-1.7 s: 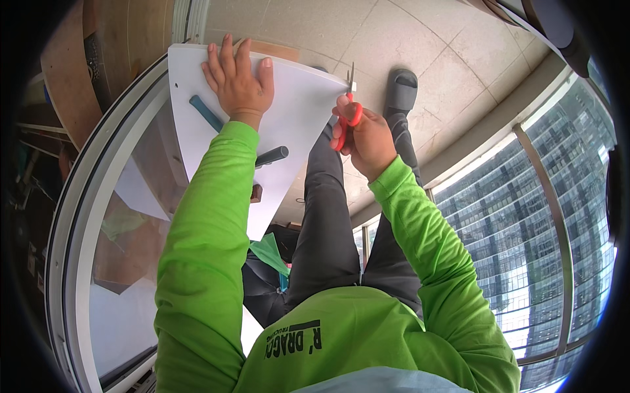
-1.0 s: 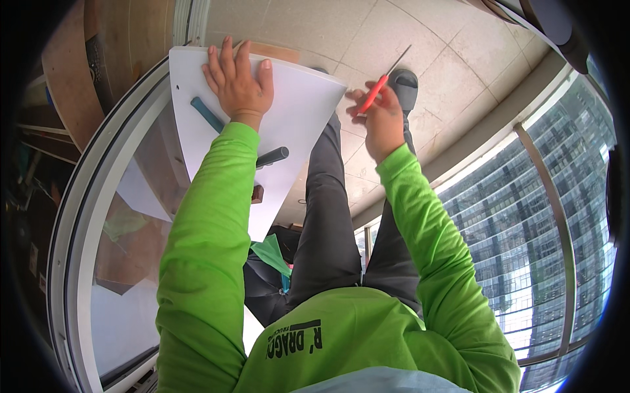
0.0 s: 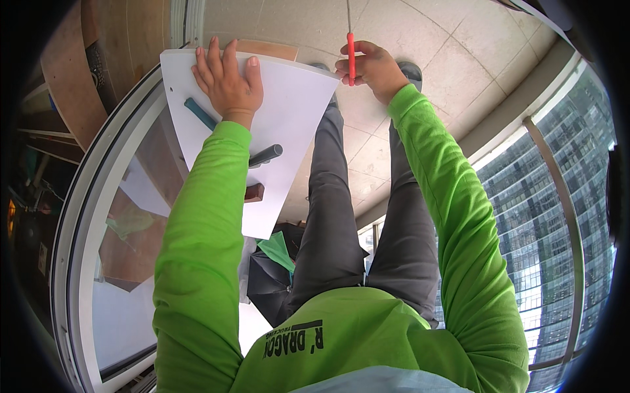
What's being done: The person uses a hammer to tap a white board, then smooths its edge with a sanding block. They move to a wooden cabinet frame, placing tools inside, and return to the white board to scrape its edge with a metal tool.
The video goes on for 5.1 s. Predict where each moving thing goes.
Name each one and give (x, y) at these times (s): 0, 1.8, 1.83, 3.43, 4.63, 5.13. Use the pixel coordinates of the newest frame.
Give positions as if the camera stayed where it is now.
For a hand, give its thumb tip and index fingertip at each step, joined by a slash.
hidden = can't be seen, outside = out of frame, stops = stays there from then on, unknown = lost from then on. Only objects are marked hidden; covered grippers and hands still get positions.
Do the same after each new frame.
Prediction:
red-handled scissors: (350, 44) (185, 131) (186, 136) (196, 150) stops
claw hammer with teal handle: (207, 118) (207, 118) (207, 118) (207, 118) (232, 110) (264, 177)
left hand: (255, 58)/(235, 40) (278, 48)/(252, 27) (277, 49)/(251, 29) (275, 45)/(251, 35) (272, 50)/(251, 35) (261, 50)/(246, 39)
right hand: (342, 64)/(340, 54) (203, 109)/(185, 111) (202, 115)/(186, 118) (302, 190)/(294, 181) (275, 162)/(267, 156) (295, 209)/(297, 206)

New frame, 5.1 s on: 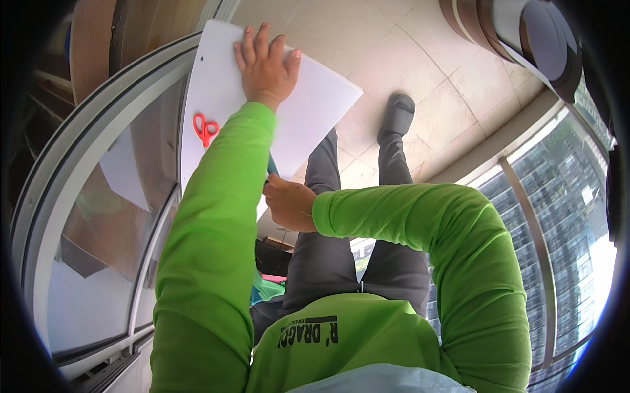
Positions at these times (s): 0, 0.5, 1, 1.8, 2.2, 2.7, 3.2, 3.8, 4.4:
claw hammer with teal handle: (272, 169) (409, 181) (413, 107) (406, 93) (399, 106) (398, 106) (396, 103) (403, 98) (430, 148)
left hand: (296, 52)/(284, 38) (364, 120)/(361, 103) (311, 64)/(301, 57) (319, 65)/(302, 62) (319, 65)/(301, 62) (318, 65)/(301, 62) (317, 64)/(304, 61) (316, 61)/(307, 61) (371, 127)/(388, 100)
right hand: (287, 212)/(289, 209) (400, 187)/(403, 184) (405, 102)/(398, 107) (399, 92)/(393, 96) (401, 95)/(395, 97) (400, 96)/(397, 100) (398, 97)/(396, 97) (401, 94)/(399, 102) (425, 134)/(419, 130)

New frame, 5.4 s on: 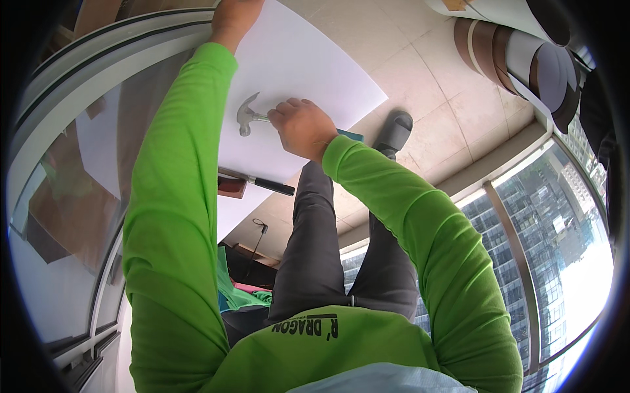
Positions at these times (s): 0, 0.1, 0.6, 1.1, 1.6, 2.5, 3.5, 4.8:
brown wooden hand plane: (231, 187) (231, 187) (231, 187) (231, 187) (231, 187) (216, 179) (420, 143) (409, 135)
left hand: outside outside outside (280, 5)/outside (331, 95)/(331, 112) (227, 180)/(237, 186) (369, 148)/(373, 121) (213, 22)/(218, 33)
right hand: (284, 127)/(275, 119) (284, 127)/(276, 120) (279, 126)/(272, 117) (415, 160)/(416, 150) (409, 180)/(408, 174) (398, 180)/(397, 174) (416, 150)/(400, 155) (415, 137)/(394, 143)

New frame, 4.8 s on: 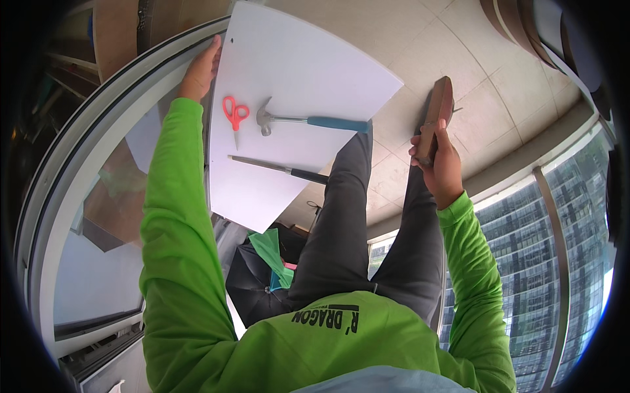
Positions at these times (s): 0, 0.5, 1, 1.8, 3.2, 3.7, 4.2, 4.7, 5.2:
brown wooden hand plane: (435, 120) (437, 110) (428, 86) (423, 78) (424, 77) (429, 72) (428, 74) (433, 72) (434, 71)
left hand: (220, 38)/(231, 44) (236, 11)/(225, 13) (315, 28)/(304, 6) (318, 34)/(304, 13) stops
right hand: (440, 122)/(421, 130) (430, 102)/(407, 111) (414, 83)/(397, 92) (414, 76)/(398, 86) (414, 82)/(398, 90) (414, 71)/(401, 84) (414, 76)/(400, 86) (413, 76)/(398, 88) (411, 71)/(398, 83)

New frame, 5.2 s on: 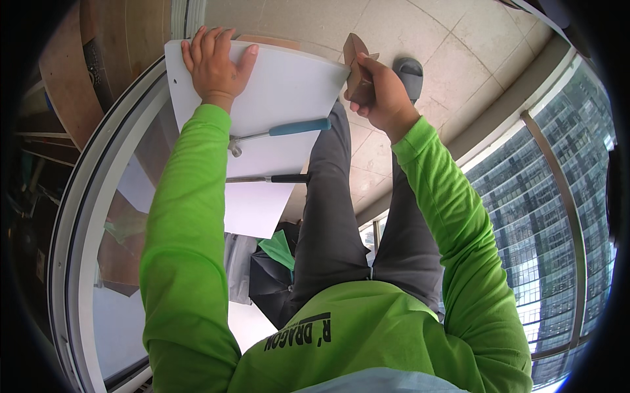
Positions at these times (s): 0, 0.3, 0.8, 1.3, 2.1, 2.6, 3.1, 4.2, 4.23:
right hand: (360, 56)/(350, 70) (364, 63)/(350, 80) (362, 56)/(350, 72) (359, 58)/(353, 71) (360, 56)/(349, 67) (363, 62)/(349, 74) (363, 57)/(350, 73) (364, 69)/(350, 86) (364, 69)/(350, 87)

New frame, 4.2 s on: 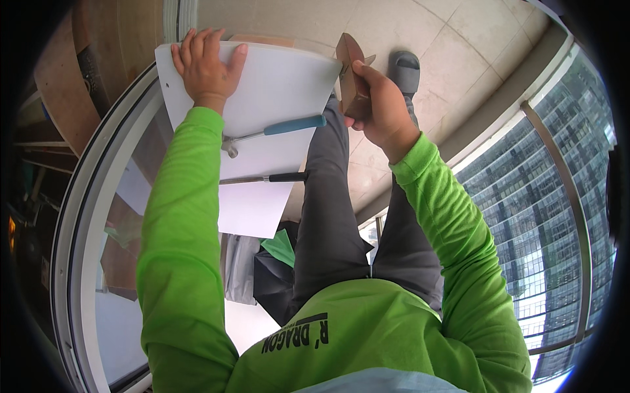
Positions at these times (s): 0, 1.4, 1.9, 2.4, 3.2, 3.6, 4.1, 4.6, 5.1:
claw hammer with teal handle: (266, 131) (266, 131) (266, 131) (266, 131) (266, 131) (266, 131) (266, 131) (266, 131) (275, 119)
brown wooden hand plane: (352, 76) (393, 89) (426, 93) (423, 93) (384, 79) (409, 138) (423, 163) (334, 190) (258, 194)
left hand: (242, 45)/(223, 30) (238, 47)/(220, 31) (331, 75)/(321, 54) (327, 68)/(325, 51) (369, 127)/(357, 95) (419, 165)/(409, 110) (430, 171)/(423, 139) (306, 186)/(332, 153) (241, 187)/(251, 190)
right hand: (358, 62)/(344, 81) (401, 92)/(379, 105) (420, 112)/(420, 109) (420, 125)/(428, 100) (380, 116)/(380, 98) (398, 134)/(404, 90) (450, 118)/(450, 97) (398, 114)/(398, 108) (286, 133)/(272, 121)

